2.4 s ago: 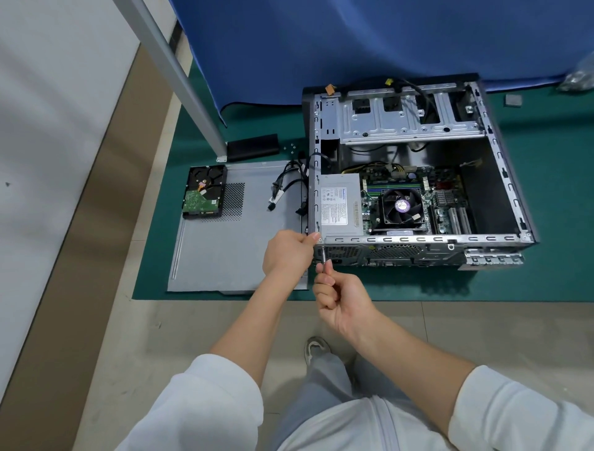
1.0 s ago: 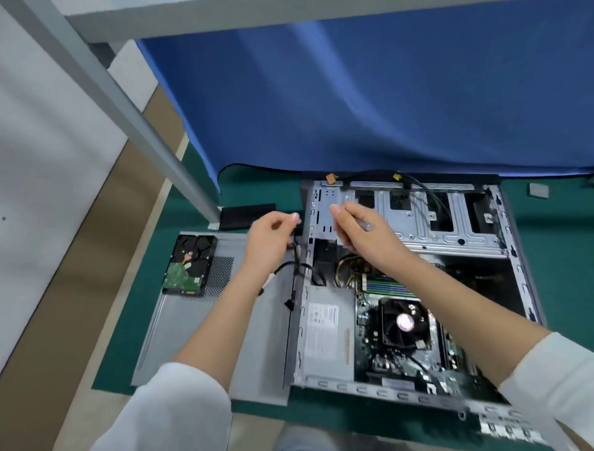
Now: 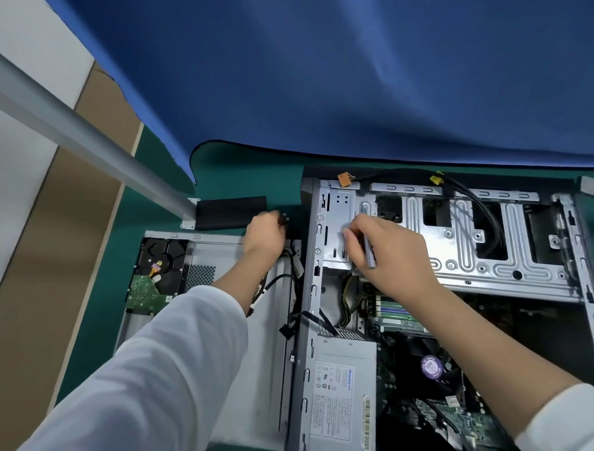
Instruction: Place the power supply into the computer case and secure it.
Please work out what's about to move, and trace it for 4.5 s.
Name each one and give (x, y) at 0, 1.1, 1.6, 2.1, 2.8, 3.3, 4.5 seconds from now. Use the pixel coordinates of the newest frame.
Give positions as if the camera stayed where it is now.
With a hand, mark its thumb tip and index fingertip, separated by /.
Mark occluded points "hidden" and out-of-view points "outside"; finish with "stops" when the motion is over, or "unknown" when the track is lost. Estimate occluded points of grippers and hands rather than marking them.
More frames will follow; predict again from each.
silver screwdriver: (368, 249) outside outside outside outside outside outside
left hand: (276, 226)/(277, 230) outside outside outside outside outside outside
right hand: (346, 231)/(352, 238) outside outside outside outside outside outside

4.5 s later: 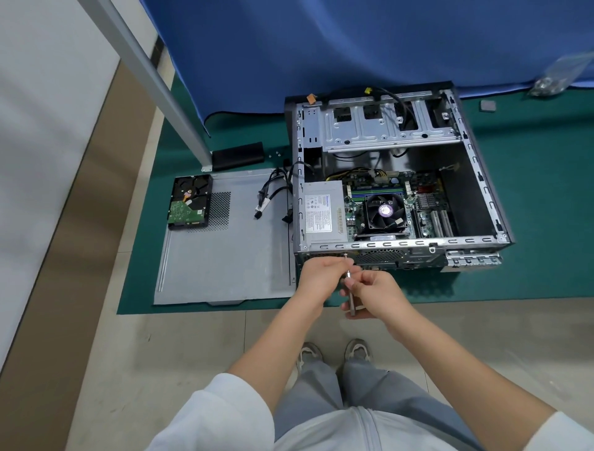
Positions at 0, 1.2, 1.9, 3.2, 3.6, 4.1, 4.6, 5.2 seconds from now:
silver screwdriver: (351, 289) (349, 286) (346, 287) (351, 288) (350, 288) (351, 284) (353, 276) (348, 272)
left hand: (350, 260)/(355, 264) (343, 258)/(355, 258) (351, 258)/(353, 258) (345, 261)/(355, 259) (344, 265)/(355, 264) (344, 255)/(349, 260) (338, 238)/(343, 253) (337, 241)/(341, 254)
right hand: (346, 279)/(342, 286) (331, 289)/(354, 285) (334, 293)/(343, 292) (342, 289)/(342, 294) (346, 283)/(340, 289) (340, 281)/(344, 287) (347, 279)/(358, 284) (344, 271)/(347, 285)

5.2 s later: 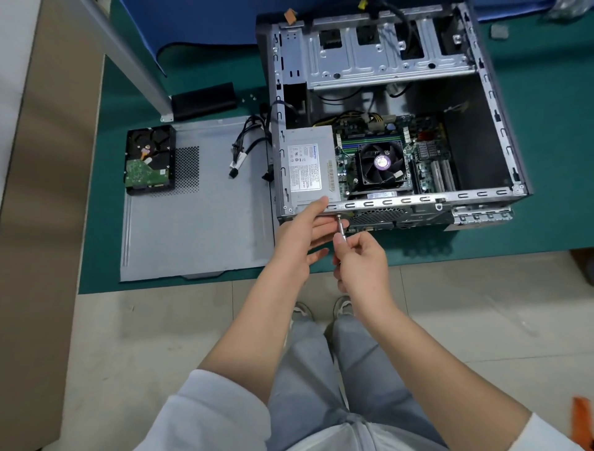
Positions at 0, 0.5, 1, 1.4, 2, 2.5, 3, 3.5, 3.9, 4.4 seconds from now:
right hand: (338, 236)/(342, 251) (340, 233)/(340, 241) (341, 234)/(336, 243) (337, 233)/(324, 236) (339, 235)/(343, 241) (340, 232)/(333, 252) (345, 226)/(332, 241) (344, 236)/(345, 243) (342, 232)/(327, 241) (343, 234)/(344, 240)

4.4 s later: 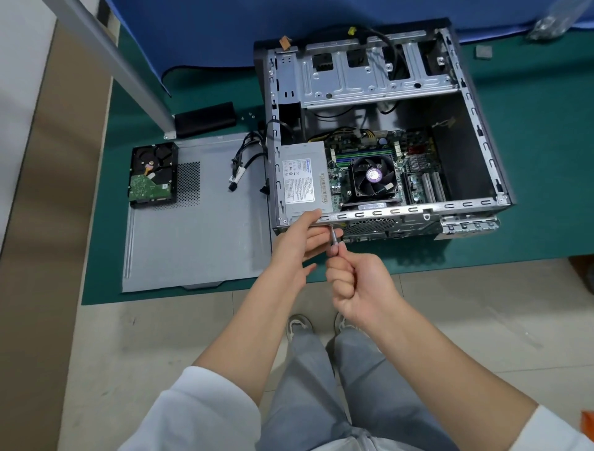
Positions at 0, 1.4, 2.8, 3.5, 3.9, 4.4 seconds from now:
silver screwdriver: (334, 242) (365, 99) (313, 83) (348, 90) (358, 169) (352, 229)
small silver screw: hidden hidden hidden hidden (310, 161) (299, 213)
left hand: (322, 214)/(333, 229) (316, 114)/(326, 119) (236, 113)/(235, 116) (256, 109)/(255, 103) (301, 159)/(310, 155) (292, 211)/(306, 213)
right hand: (335, 244)/(335, 250) (327, 92)/(313, 114) (302, 82)/(304, 75) (325, 70)/(307, 89) (337, 158)/(337, 171) (328, 219)/(332, 231)

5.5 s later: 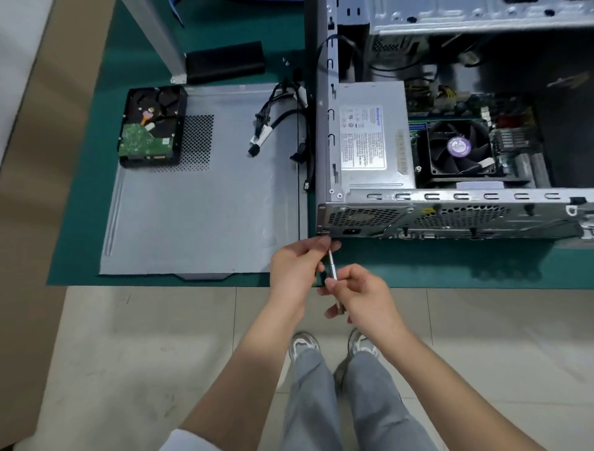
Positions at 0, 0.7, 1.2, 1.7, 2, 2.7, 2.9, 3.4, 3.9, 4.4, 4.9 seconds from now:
silver screwdriver: (335, 277) (327, 274) (325, 278) (335, 279) (347, 267) (363, 255) (363, 255) (364, 254) (355, 261) (333, 273) (325, 274)
small silver screw: hidden (326, 235) (327, 238) (329, 241) (330, 242) (330, 247) (330, 246) (333, 245) (331, 242) (329, 235) (326, 234)
left hand: (325, 238)/(332, 239) (325, 238)/(330, 240) (323, 241)/(329, 244) (330, 241)/(330, 243) (328, 242)/(329, 244) (333, 250)/(330, 245) (334, 250)/(331, 244) (334, 249)/(330, 242) (328, 239)/(318, 239) (327, 235)/(305, 232) (323, 236)/(306, 233)
right hand: (328, 279)/(330, 284) (307, 275)/(328, 277) (316, 270)/(314, 274) (325, 279)/(327, 281) (345, 271)/(341, 274) (358, 256)/(353, 250) (358, 257)/(352, 249) (360, 255)/(353, 248) (359, 263)/(352, 268) (324, 279)/(330, 277) (310, 278)/(324, 275)

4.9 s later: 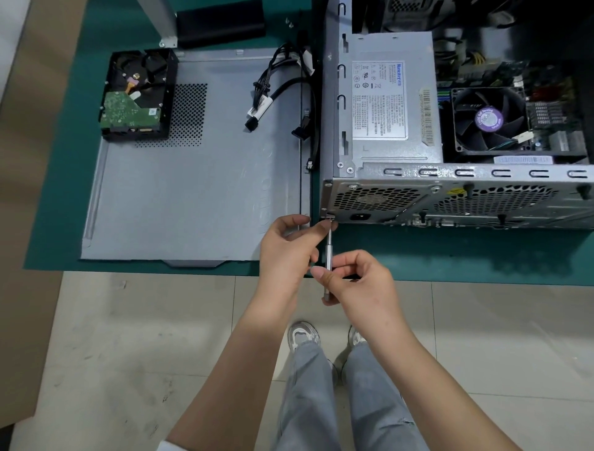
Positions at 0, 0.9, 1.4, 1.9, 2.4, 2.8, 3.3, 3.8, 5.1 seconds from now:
silver screwdriver: (329, 263) (330, 263) (329, 263) (333, 262) (337, 252) (333, 243) (331, 254) (331, 249) (334, 235)
left hand: (327, 221)/(308, 217) (339, 226)/(335, 228) (338, 232)/(344, 235) (341, 224)/(341, 233) (346, 221)/(340, 238) (300, 244)/(319, 206) stops
right hand: (311, 267)/(328, 264) (312, 261)/(330, 263) (328, 255)/(318, 255) (327, 255)/(321, 264) (328, 251)/(326, 260) (331, 248)/(318, 259) (332, 246)/(315, 257) (334, 242)/(321, 253) (338, 236)/(322, 254)

